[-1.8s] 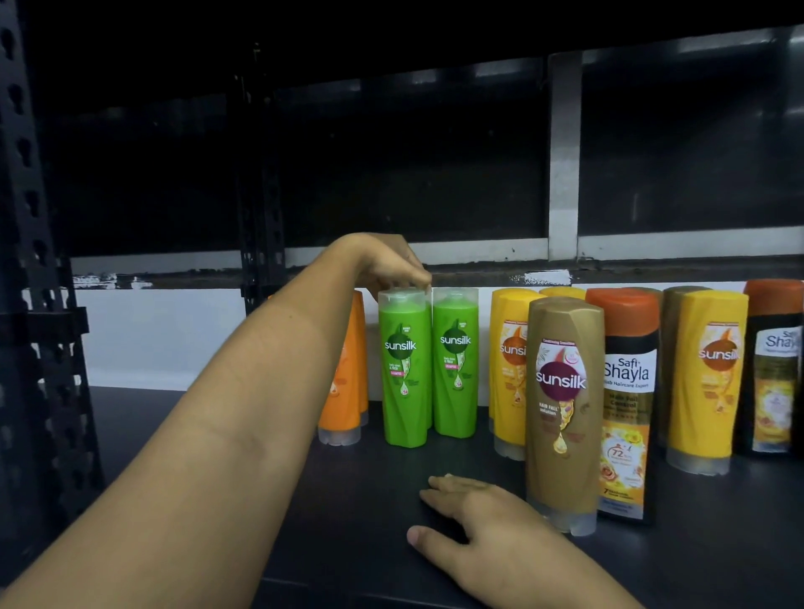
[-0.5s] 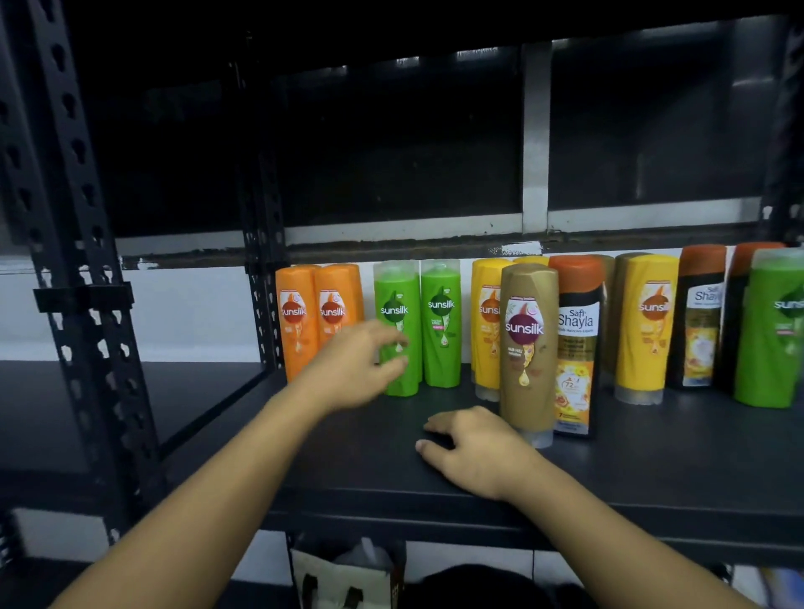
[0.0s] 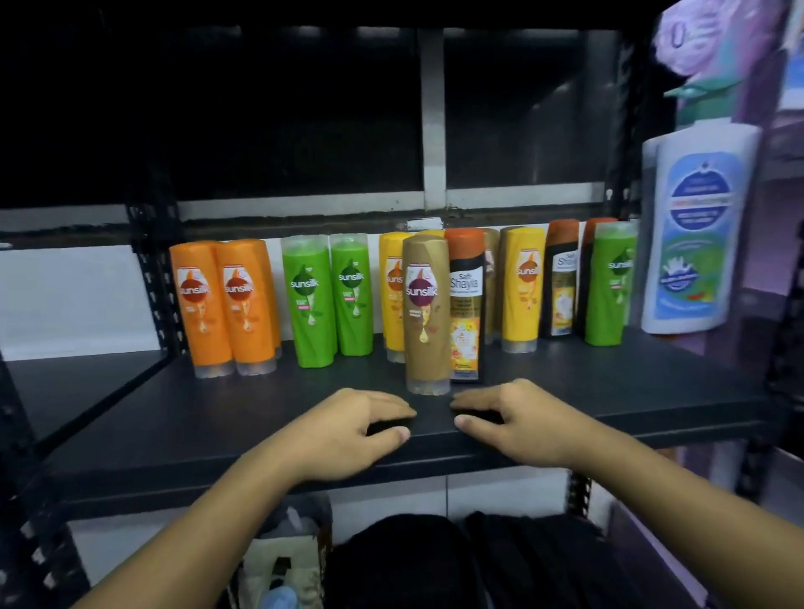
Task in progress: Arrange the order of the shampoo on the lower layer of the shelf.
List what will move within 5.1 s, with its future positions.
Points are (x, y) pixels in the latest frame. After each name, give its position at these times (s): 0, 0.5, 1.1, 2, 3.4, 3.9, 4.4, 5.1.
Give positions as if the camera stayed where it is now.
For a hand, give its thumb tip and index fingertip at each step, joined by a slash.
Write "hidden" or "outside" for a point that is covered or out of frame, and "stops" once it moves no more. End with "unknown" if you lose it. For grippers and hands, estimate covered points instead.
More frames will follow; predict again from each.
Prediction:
green Sunsilk bottle: (611, 284) (611, 284) (611, 284) (618, 293) (348, 318) (349, 302) stops
left hand: (408, 423)/(419, 404) (593, 391)/(585, 378) (597, 385)/(584, 365) (599, 386)/(580, 367) (315, 392)/(315, 381) (315, 390)/(317, 379) (316, 390)/(318, 377) (319, 390)/(323, 374)
right hand: (457, 416)/(449, 400) (599, 376)/(597, 372) (600, 322)/(632, 307) (603, 334)/(621, 315) (340, 367)/(359, 337) (349, 344)/(365, 337) (346, 343)/(366, 335) (363, 404)/(365, 382)

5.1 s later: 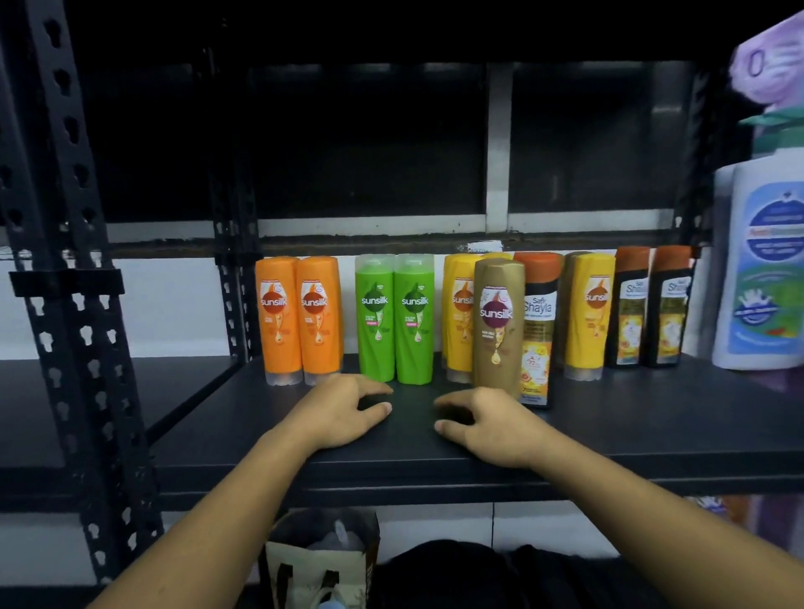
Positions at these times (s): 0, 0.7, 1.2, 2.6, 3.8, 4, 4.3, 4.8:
gold Sunsilk bottle: (498, 331) (502, 337) (500, 339) (691, 343) stops
black Safi Shayla bottle with orange cap: (538, 329) (536, 331) (536, 332) (753, 342) stops
yellow Sunsilk bottle: (588, 316) (588, 316) (588, 316) (588, 316) (588, 316) (588, 316) (586, 316) (509, 318)
left hand: (389, 405)/(390, 389) (539, 320)/(480, 273) (526, 333)/(481, 289) (729, 358)/(675, 306) (545, 407)/(531, 390) (542, 408)/(529, 390) (529, 411)/(521, 389) (518, 410)/(510, 390)
right hand: (437, 422)/(435, 400) (550, 306)/(564, 271) (549, 306)/(563, 272) (752, 329)/outside (572, 404)/(573, 397) (569, 356)/(598, 352) (573, 351)/(598, 335) (506, 357)/(521, 333)

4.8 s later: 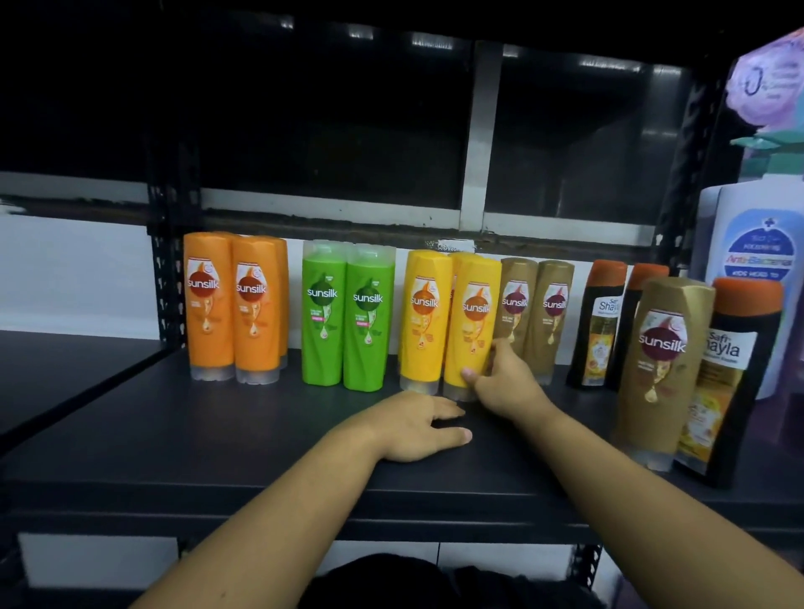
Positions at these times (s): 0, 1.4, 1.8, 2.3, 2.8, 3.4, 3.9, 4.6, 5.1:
left hand: (468, 432)/(464, 407) (431, 356)/(399, 290) (441, 255)/(430, 226) (478, 258)/(477, 255) (481, 257)/(471, 262) (481, 249)/(477, 242) (485, 259)/(482, 259) (494, 290)/(498, 281) (569, 480)/(564, 445)
right hand: (463, 369)/(482, 344) (459, 375)/(473, 340) (459, 370)/(477, 334) (459, 364)/(482, 324) (457, 365)/(478, 325) (465, 377)/(473, 360) (463, 377)/(477, 349) (477, 402)/(485, 382) (622, 491)/(603, 449)

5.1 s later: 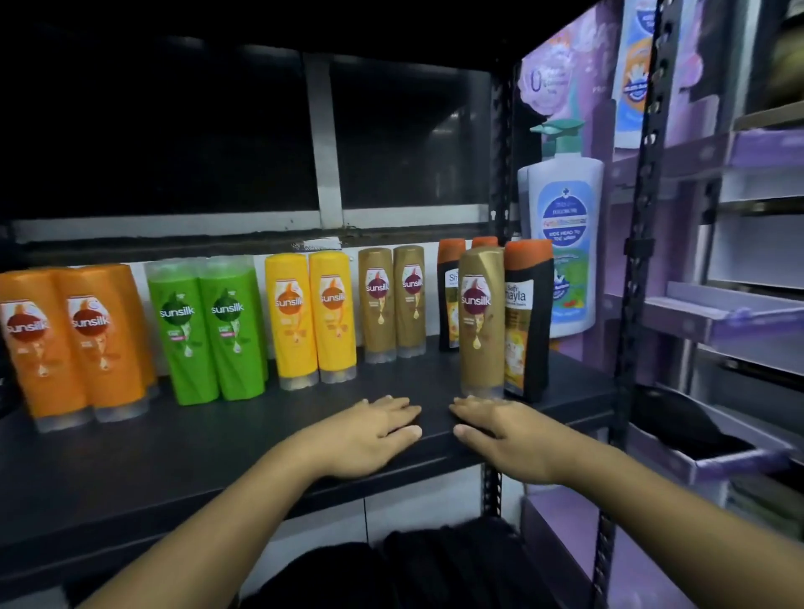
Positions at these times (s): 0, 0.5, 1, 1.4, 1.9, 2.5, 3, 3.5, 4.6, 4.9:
gold Sunsilk bottle: (481, 323) (481, 322) (443, 319) (384, 311) stops
gold Sunsilk bottle: hidden hidden (481, 313) (481, 313) (481, 313) (481, 313) (471, 313) (423, 311) (421, 303) (418, 304)
left hand: (419, 427)/(422, 401) (500, 368)/(474, 328) (461, 360)/(430, 328) (402, 346)/(374, 324) (396, 344)/(370, 332) (436, 389)/(433, 377) (441, 392)/(432, 373) (409, 359)/(405, 366) (391, 342)/(366, 316) (389, 343)/(365, 314)
right hand: (456, 424)/(448, 395) (468, 431)/(461, 397) (457, 416)/(446, 394) (412, 393)/(413, 374) (413, 394)/(415, 376) (460, 292)/(452, 264) (481, 276)/(466, 261) (426, 279)/(407, 247) (420, 350)/(428, 324) (418, 352)/(424, 324)

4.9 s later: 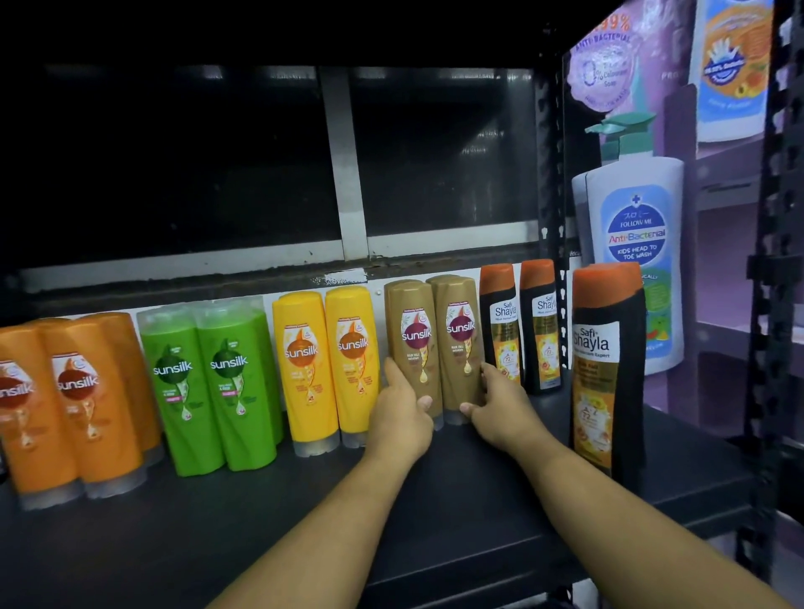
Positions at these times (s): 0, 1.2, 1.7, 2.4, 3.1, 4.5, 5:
black Safi Shayla bottle with orange cap: (607, 374) (607, 374) (607, 374) (569, 367) (529, 339) (516, 343) (516, 343)
black Safi Shayla bottle with orange cap: hidden hidden hidden (617, 358) (569, 334) (554, 336) (550, 337)
left hand: (423, 396)/(394, 360) (471, 448)/(475, 435) (523, 478)/(523, 448) (598, 435)/(554, 383) (552, 383)/(511, 357) (525, 266)/(509, 264) (521, 275)/(507, 274)
right hand: (460, 407)/(466, 369) (496, 464)/(494, 444) (588, 502)/(571, 472) (607, 421)/(645, 372) (579, 382)/(582, 351) (564, 386)/(567, 355) (559, 387)/(563, 355)

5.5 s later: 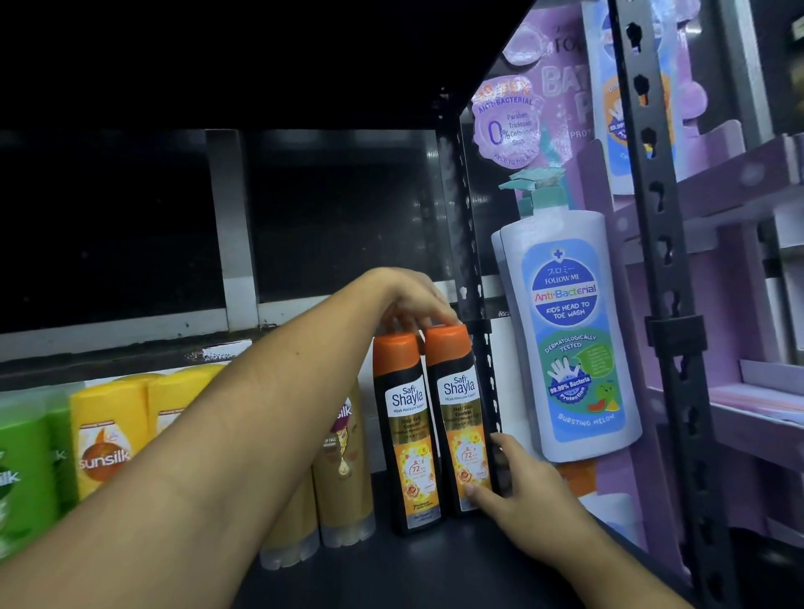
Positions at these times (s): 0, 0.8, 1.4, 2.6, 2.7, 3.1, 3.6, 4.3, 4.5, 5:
gold Sunsilk bottle: (293, 515) (293, 515) (293, 515) (293, 515) (293, 515) (180, 484) (229, 462) (257, 458) stops
gold Sunsilk bottle: (342, 455) (342, 455) (342, 455) (342, 455) (342, 455) (342, 455) (333, 439) (328, 442) stops
left hand: (458, 328)/(448, 329) (439, 290)/(423, 301) (406, 391)/(410, 330) (297, 476)/(302, 416) (264, 541)/(276, 471) (277, 523)/(248, 450) (292, 522)/(236, 440) (284, 526)/(258, 492) (263, 566)/(250, 542) outside
right hand: (467, 487)/(476, 440) (471, 484)/(483, 434) (470, 495)/(475, 440) (466, 463)/(491, 418) (431, 492)/(440, 455) (328, 549)/(350, 486) (321, 499)/(352, 437) (325, 509)/(353, 457) (314, 552)/(341, 502) outside

